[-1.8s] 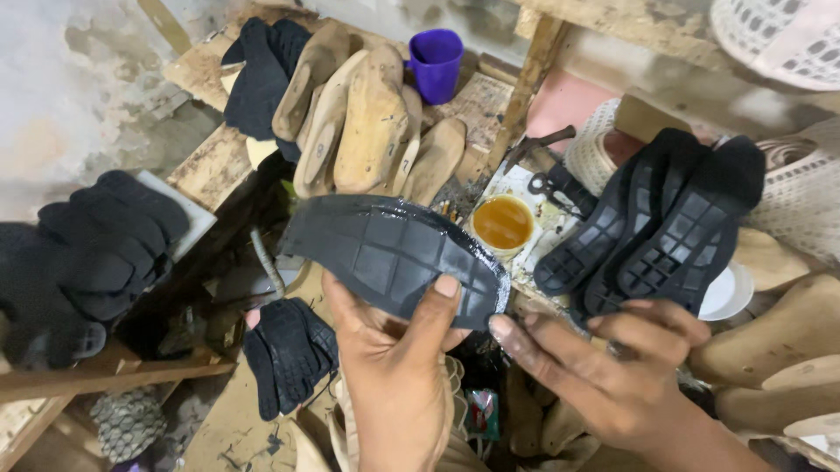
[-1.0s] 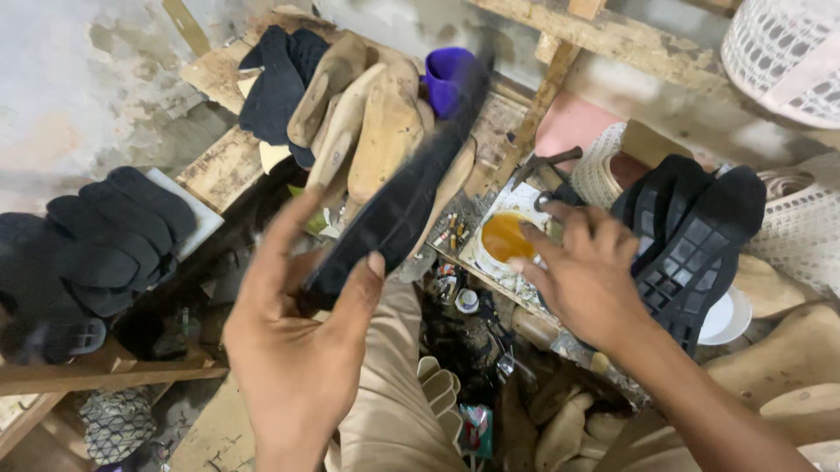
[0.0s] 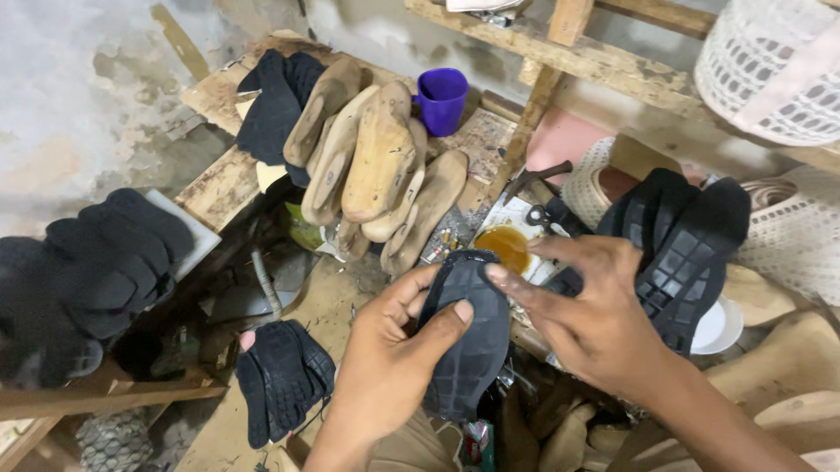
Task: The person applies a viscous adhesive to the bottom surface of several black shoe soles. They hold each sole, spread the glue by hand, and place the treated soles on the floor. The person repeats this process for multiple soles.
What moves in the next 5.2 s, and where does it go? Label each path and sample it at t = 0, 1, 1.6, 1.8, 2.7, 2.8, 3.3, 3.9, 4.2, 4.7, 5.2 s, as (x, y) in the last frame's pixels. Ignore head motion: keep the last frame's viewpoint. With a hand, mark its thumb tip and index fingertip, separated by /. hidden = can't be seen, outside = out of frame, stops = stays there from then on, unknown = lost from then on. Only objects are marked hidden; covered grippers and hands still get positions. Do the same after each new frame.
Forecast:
black rubber shoe sole: (465, 334) (464, 312) (462, 324) (456, 323) (469, 355) (470, 357) (473, 358) (453, 352) (453, 358) (449, 363) (199, 430)
left hand: (464, 310)/(468, 278) (462, 329)/(460, 284) (460, 322)/(460, 287) (453, 321)/(454, 284) (468, 373)/(455, 297) (469, 377)/(459, 299) (418, 314)/(454, 283) (373, 327)/(445, 318) (376, 323)/(450, 293) (363, 330)/(435, 296) (123, 462)/(175, 410)
right hand: (542, 309)/(509, 288) (552, 328)/(500, 301) (532, 344)/(490, 350) (539, 348)/(493, 350) (524, 332)/(468, 319) (525, 321)/(474, 307) (542, 327)/(478, 301) (521, 346)/(442, 334) (500, 374)/(429, 366) (478, 469)/(434, 433) (327, 450)/(280, 375)

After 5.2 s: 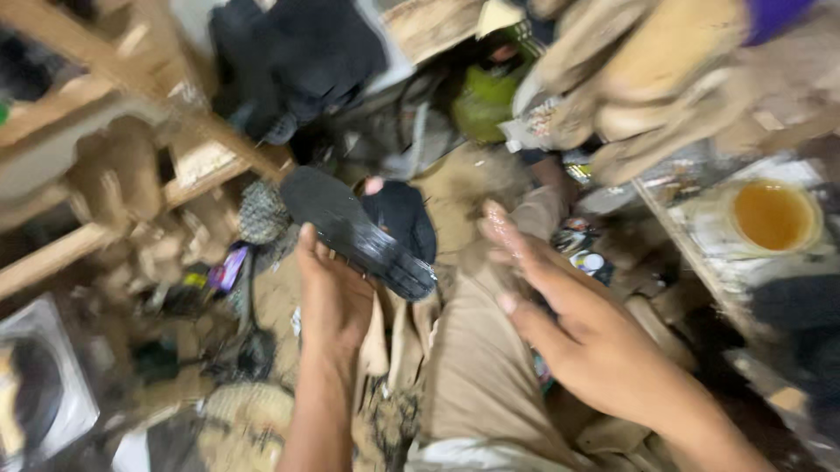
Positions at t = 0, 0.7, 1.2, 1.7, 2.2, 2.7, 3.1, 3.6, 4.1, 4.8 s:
black rubber shoe sole: (357, 233) outside outside hidden hidden hidden hidden hidden hidden hidden
black rubber shoe sole: outside outside outside outside outside (802, 216) (624, 274) (742, 282) (761, 296) (730, 242)
left hand: (305, 226)/(345, 208) outside outside (616, 230)/(611, 199) outside (748, 270)/(754, 250) (605, 298)/(608, 253) (677, 294)/(703, 261) (702, 293)/(715, 246) (694, 293)/(635, 197)
right hand: (505, 309)/(492, 218) (511, 308)/(504, 235) (520, 348)/(505, 277) outside outside outside (758, 254)/(767, 236) (747, 369)/(725, 315) (736, 368)/(771, 360) (773, 370)/(771, 350)

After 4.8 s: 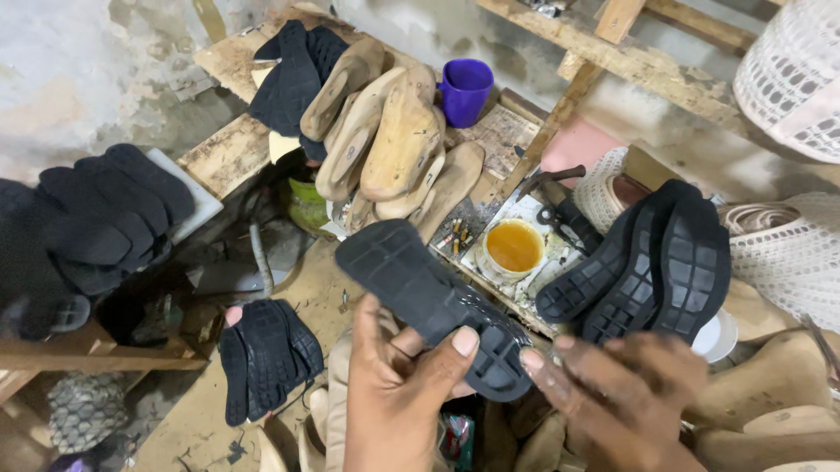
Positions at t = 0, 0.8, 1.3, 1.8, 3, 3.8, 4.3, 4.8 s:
black rubber shoe sole: (433, 308) (469, 269) (462, 343) (455, 356) (470, 354) (479, 327) (482, 317) (483, 328)
left hand: (464, 339)/(407, 274) (424, 324)/(338, 247) (466, 344)/(446, 302) (458, 385)/(441, 317) (463, 385)/(462, 316) (476, 375)/(463, 306) (487, 363)/(480, 293) (487, 378)/(463, 291)
right hand: (546, 370)/(528, 360) (567, 346)/(644, 309) (491, 357)/(515, 276) (535, 291)/(534, 280) (550, 355)/(492, 345) (530, 319)/(505, 287) (535, 346)/(515, 338) (545, 314)/(520, 302)

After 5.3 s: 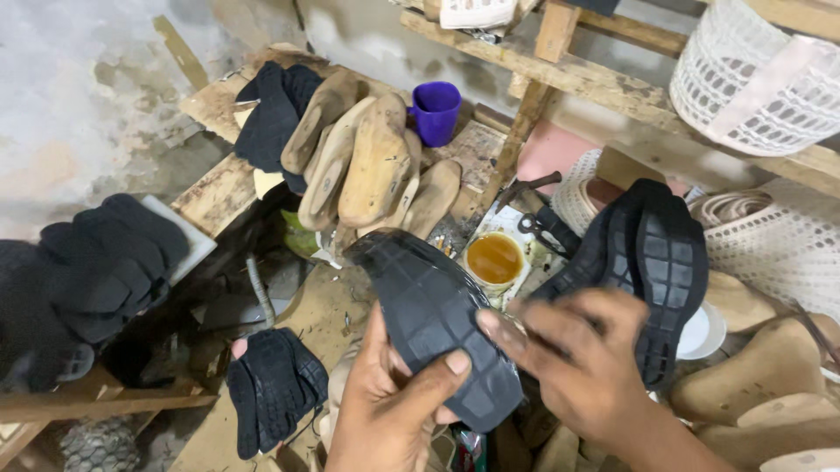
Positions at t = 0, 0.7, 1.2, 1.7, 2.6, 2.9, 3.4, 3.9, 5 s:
black rubber shoe sole: (433, 321) (356, 279) (389, 284) (463, 357) (457, 338) (452, 340) (433, 358) (460, 360) (463, 357)
left hand: (463, 362)/(422, 275) (426, 313)/(341, 261) (381, 289)/(349, 242) (462, 326)/(455, 278) (449, 345)/(437, 293) (447, 347)/(434, 294) (432, 356)/(412, 315) (459, 373)/(446, 302) (382, 330)/(457, 311)
right hand: (528, 348)/(495, 325) (496, 404)/(455, 373) (511, 290)/(522, 274) (542, 307)/(504, 321) (538, 349)/(485, 328) (531, 336)/(488, 335) (494, 302)/(490, 253) (509, 329)/(484, 297) (508, 345)/(453, 303)

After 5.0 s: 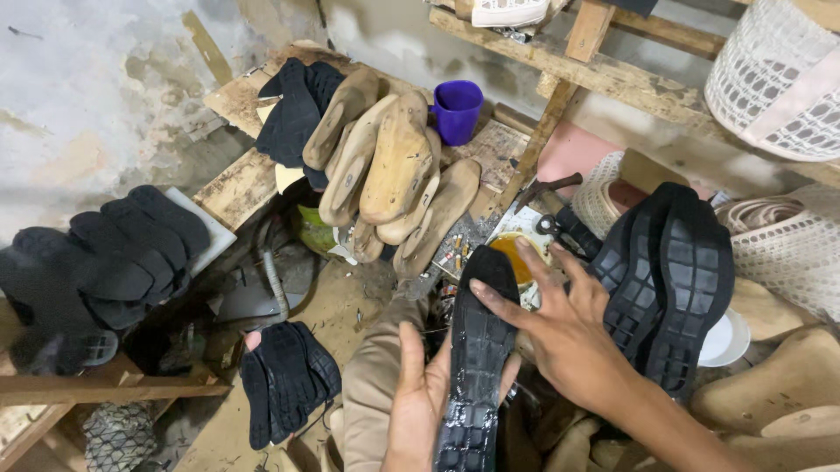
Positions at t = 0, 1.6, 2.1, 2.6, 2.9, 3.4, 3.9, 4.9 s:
black rubber shoe sole: (479, 357) outside outside hidden hidden hidden hidden hidden
black rubber shoe sole: (688, 288) (688, 288) (688, 288) (688, 288) (688, 288) (704, 290) (426, 348) (499, 342)
left hand: (400, 327)/(475, 310) outside outside outside (363, 306)/(352, 282) (628, 351)/(622, 325) (439, 362)/(437, 323) (486, 341)/(487, 296)

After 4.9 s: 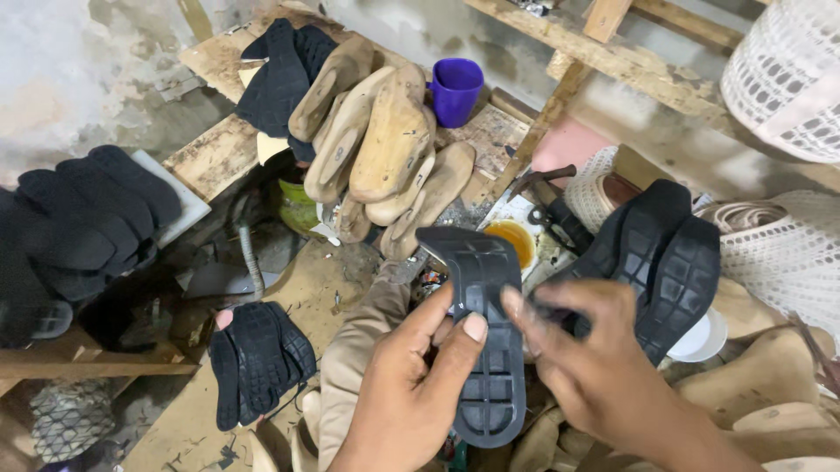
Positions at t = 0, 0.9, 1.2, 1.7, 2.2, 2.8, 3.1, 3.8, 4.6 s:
black rubber shoe sole: (483, 330) (439, 310) (422, 304) (403, 296) (461, 316) (448, 355) (448, 359) (465, 358) (449, 347)
left hand: (479, 329)/(481, 283) (464, 333)/(423, 274) (483, 341)/(401, 283) (470, 338)/(389, 291) (475, 332)/(423, 253) (456, 373)/(435, 313) (452, 388)/(441, 313) (463, 406)/(465, 316) (454, 372)/(443, 315)
right hand: (547, 364)/(515, 316) (550, 385)/(532, 376) (542, 383)/(549, 363) (525, 388)/(486, 397) (506, 379)/(569, 287) (503, 287)/(507, 239) (533, 285)/(525, 284) (547, 328)/(494, 314) (518, 278)/(523, 258)

